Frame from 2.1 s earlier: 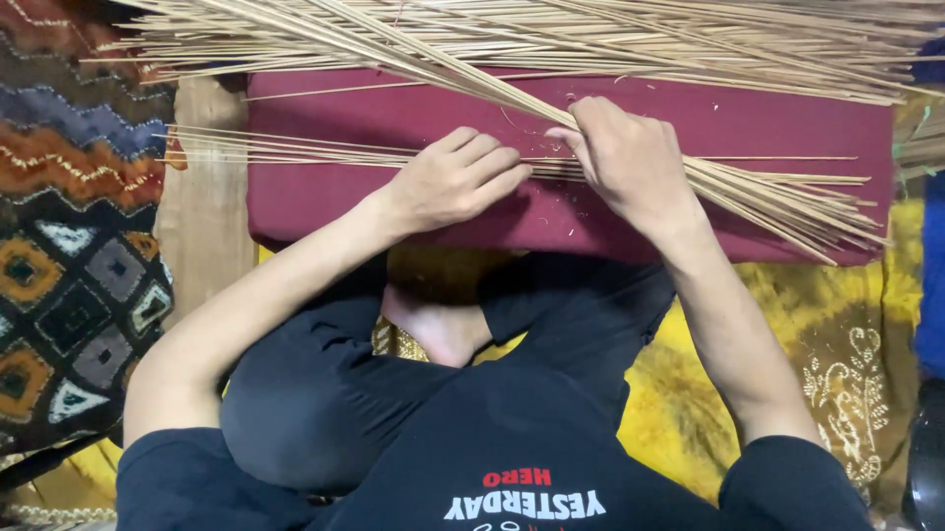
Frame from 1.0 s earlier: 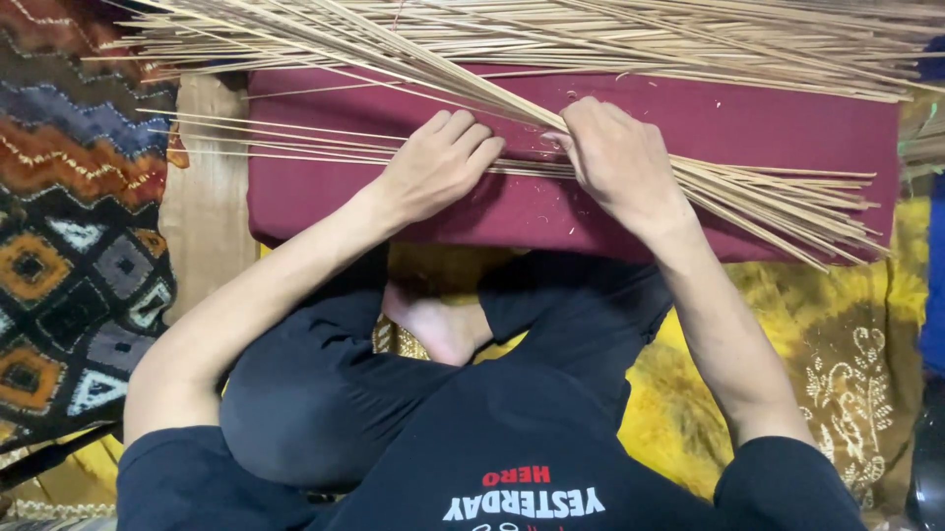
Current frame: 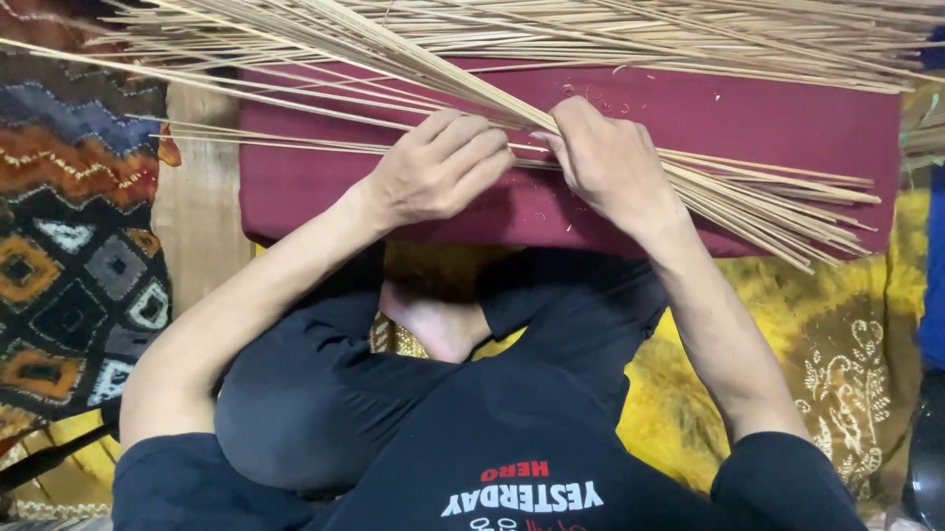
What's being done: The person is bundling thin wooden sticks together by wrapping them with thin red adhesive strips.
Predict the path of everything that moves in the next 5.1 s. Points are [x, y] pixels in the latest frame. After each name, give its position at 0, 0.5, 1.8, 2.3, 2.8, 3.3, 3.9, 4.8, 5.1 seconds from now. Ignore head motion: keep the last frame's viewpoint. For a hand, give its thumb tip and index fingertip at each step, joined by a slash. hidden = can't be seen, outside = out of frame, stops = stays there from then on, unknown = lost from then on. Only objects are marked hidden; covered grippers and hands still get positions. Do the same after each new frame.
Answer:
small bundle of thin wooden sticks: [532, 118] [530, 115] [510, 139] [517, 168] [504, 171] [474, 190] [412, 195] [394, 189] [406, 183]
left hand: [502, 157]/[507, 146] [488, 160]/[500, 141] [493, 169]/[498, 165] [544, 200]/[564, 179] [486, 183]/[476, 165] [533, 202]/[526, 192] [531, 191]/[518, 187] [538, 175]/[527, 170] [552, 169]/[536, 172]
right hand: [552, 136]/[565, 126] [542, 132]/[570, 126] [547, 171]/[559, 147] [547, 196]/[545, 166] [596, 193]/[606, 173] [596, 188]/[603, 199] [673, 180]/[734, 121] [821, 199]/[780, 118] [794, 205]/[751, 126]

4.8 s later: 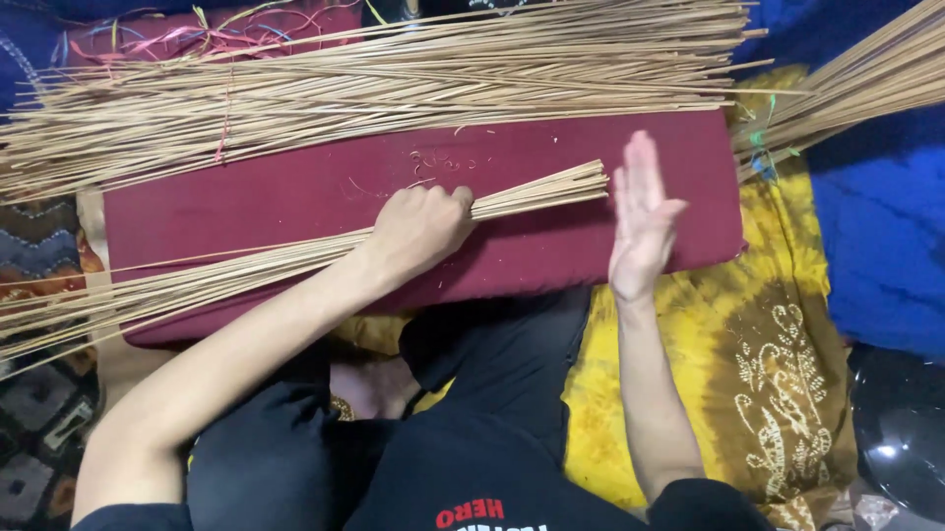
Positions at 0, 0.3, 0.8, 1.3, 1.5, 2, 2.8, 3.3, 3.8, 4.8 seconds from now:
small bundle of thin wooden sticks: [317, 254] [317, 251] [294, 246] [290, 233] [295, 241] [326, 234] [365, 233] stops
left hand: [459, 216]/[449, 212] [471, 208]/[457, 213] [463, 200]/[453, 208] [477, 203]/[465, 205] [469, 212]/[457, 215] [452, 229]/[422, 223] [449, 226]/[446, 218] [450, 220]/[440, 173] [450, 171]/[443, 146] [455, 198]/[471, 196]
right hand: [690, 203]/[649, 137] [669, 212]/[626, 147] [582, 203]/[604, 154] [589, 215]/[586, 190] [563, 232]/[558, 201] [538, 239]/[549, 210] [547, 225]/[542, 196] [543, 119]/[543, 107] [552, 114]/[549, 105] [490, 200]/[478, 197]

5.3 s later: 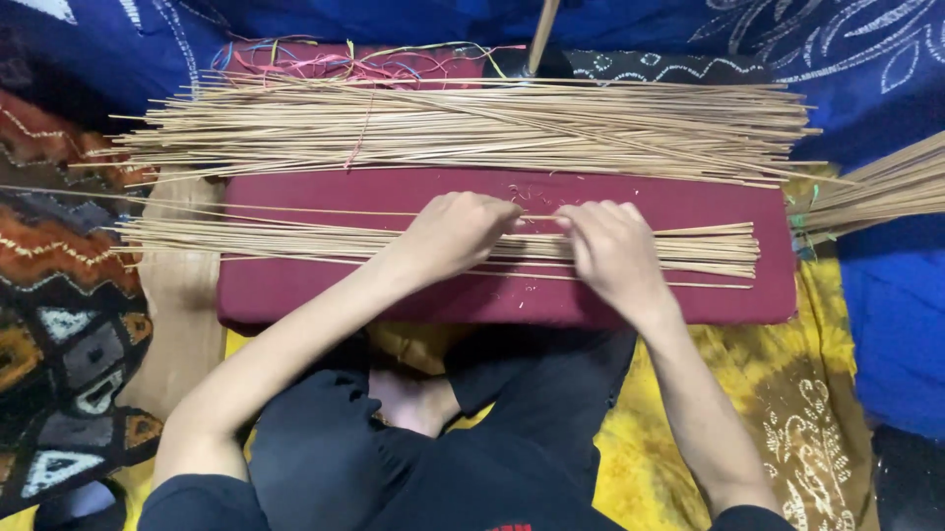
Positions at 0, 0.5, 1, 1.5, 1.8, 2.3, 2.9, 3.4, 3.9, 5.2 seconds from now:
single thin wooden stick: [295, 208] [309, 210] [308, 203] [305, 205] [306, 198] [306, 198] [300, 203] [293, 198] [303, 211] [390, 201]
left hand: [499, 222]/[508, 228] [499, 210]/[511, 218] [501, 219]/[494, 218] [509, 223]/[485, 218] [512, 215]/[503, 213] [509, 219]/[500, 216] [512, 219]/[496, 216] [519, 232]/[495, 227] [522, 237]/[525, 240] [478, 206]/[479, 213]
right hand: [563, 222]/[556, 214] [571, 212]/[562, 207] [566, 214]/[552, 214] [561, 217]/[547, 212] [567, 213]/[555, 213] [568, 211]/[554, 216] [556, 214]/[541, 218] [543, 238]/[525, 226] [557, 238]/[543, 224] [582, 217]/[573, 212]

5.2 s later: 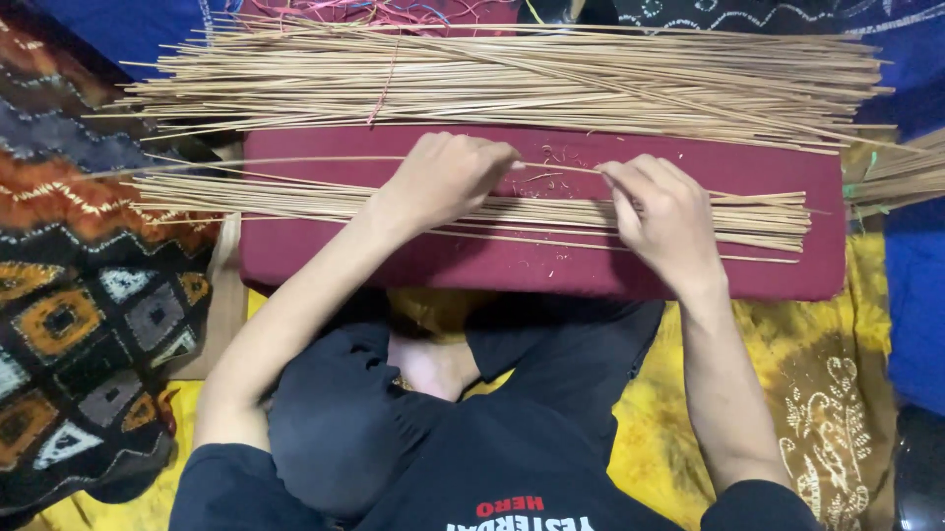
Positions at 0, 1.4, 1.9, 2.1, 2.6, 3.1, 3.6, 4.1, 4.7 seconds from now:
single thin wooden stick: [406, 158] [410, 182] [407, 179] [424, 186] [482, 174] [508, 191] [589, 182] [588, 192] [686, 220]
left hand: [500, 165]/[500, 173] [524, 175]/[515, 196] [522, 169]/[523, 188] [533, 186]/[534, 207] [520, 185]/[536, 186] [517, 193]/[513, 209] [509, 182]/[508, 195] [500, 181]/[500, 196] [506, 189]/[502, 207]
right hand: [613, 180]/[604, 174] [591, 176]/[577, 166] [594, 172]/[582, 162] [567, 194]/[553, 185] [602, 193]/[587, 187] [566, 206]/[551, 199] [573, 189]/[563, 184] [562, 200]/[552, 192] [546, 203]/[536, 195]

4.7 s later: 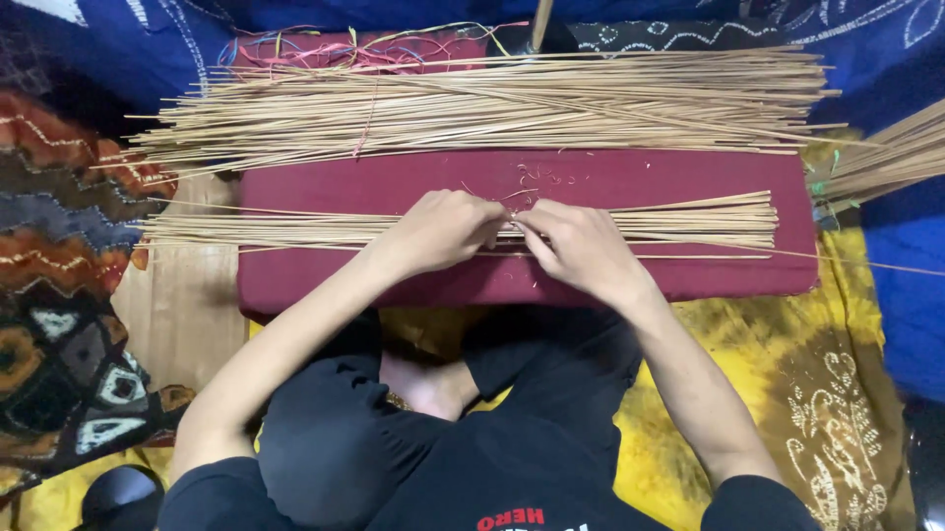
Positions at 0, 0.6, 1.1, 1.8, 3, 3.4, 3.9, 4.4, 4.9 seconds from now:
single thin wooden stick: [664, 237] [693, 254] [688, 255] [681, 247] [674, 224] stops
left hand: [492, 217]/[490, 234] [489, 223]/[493, 235] [475, 201]/[486, 211] [480, 210]/[484, 223] [481, 209]/[490, 217] [480, 208]/[483, 214] [484, 203]/[487, 210] [478, 208]/[476, 213] [477, 209]/[488, 217]
right hand: [532, 228]/[523, 221] [522, 230]/[520, 225] [531, 208]/[521, 205] [529, 215]/[517, 216] [542, 215]/[525, 210] [537, 213]/[521, 209] [533, 210]/[521, 205] stops

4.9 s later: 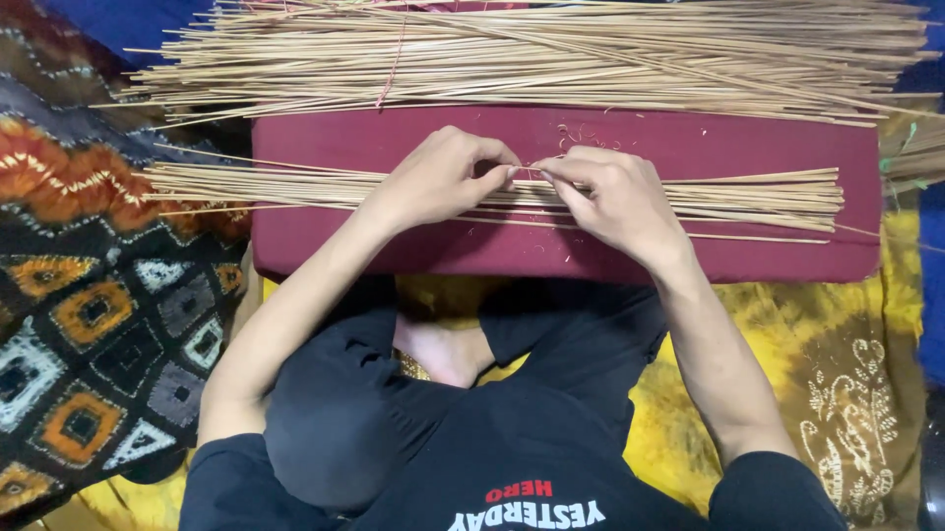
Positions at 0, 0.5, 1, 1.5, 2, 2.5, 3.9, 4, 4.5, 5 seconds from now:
single thin wooden stick: [709, 196] [707, 172] [708, 176] [711, 176] [712, 179] [719, 171] [704, 164] [698, 164] [688, 167] [681, 173]
left hand: [500, 175]/[511, 184] [496, 164]/[504, 170] [500, 166]/[519, 166] [501, 171]/[502, 178] [503, 167]/[506, 175] [509, 168]/[504, 172] [508, 166]/[511, 169] [504, 168]/[506, 171] [516, 171]/[507, 168] [506, 177]/[521, 179]
right hand: [553, 182]/[535, 176] [573, 172]/[560, 164] [566, 170]/[556, 162] [563, 172]/[550, 165] [576, 167]/[564, 160] [573, 167]/[562, 162] [578, 165]/[564, 159] [573, 167]/[562, 159] [564, 169]/[554, 162] [584, 168]/[565, 165]

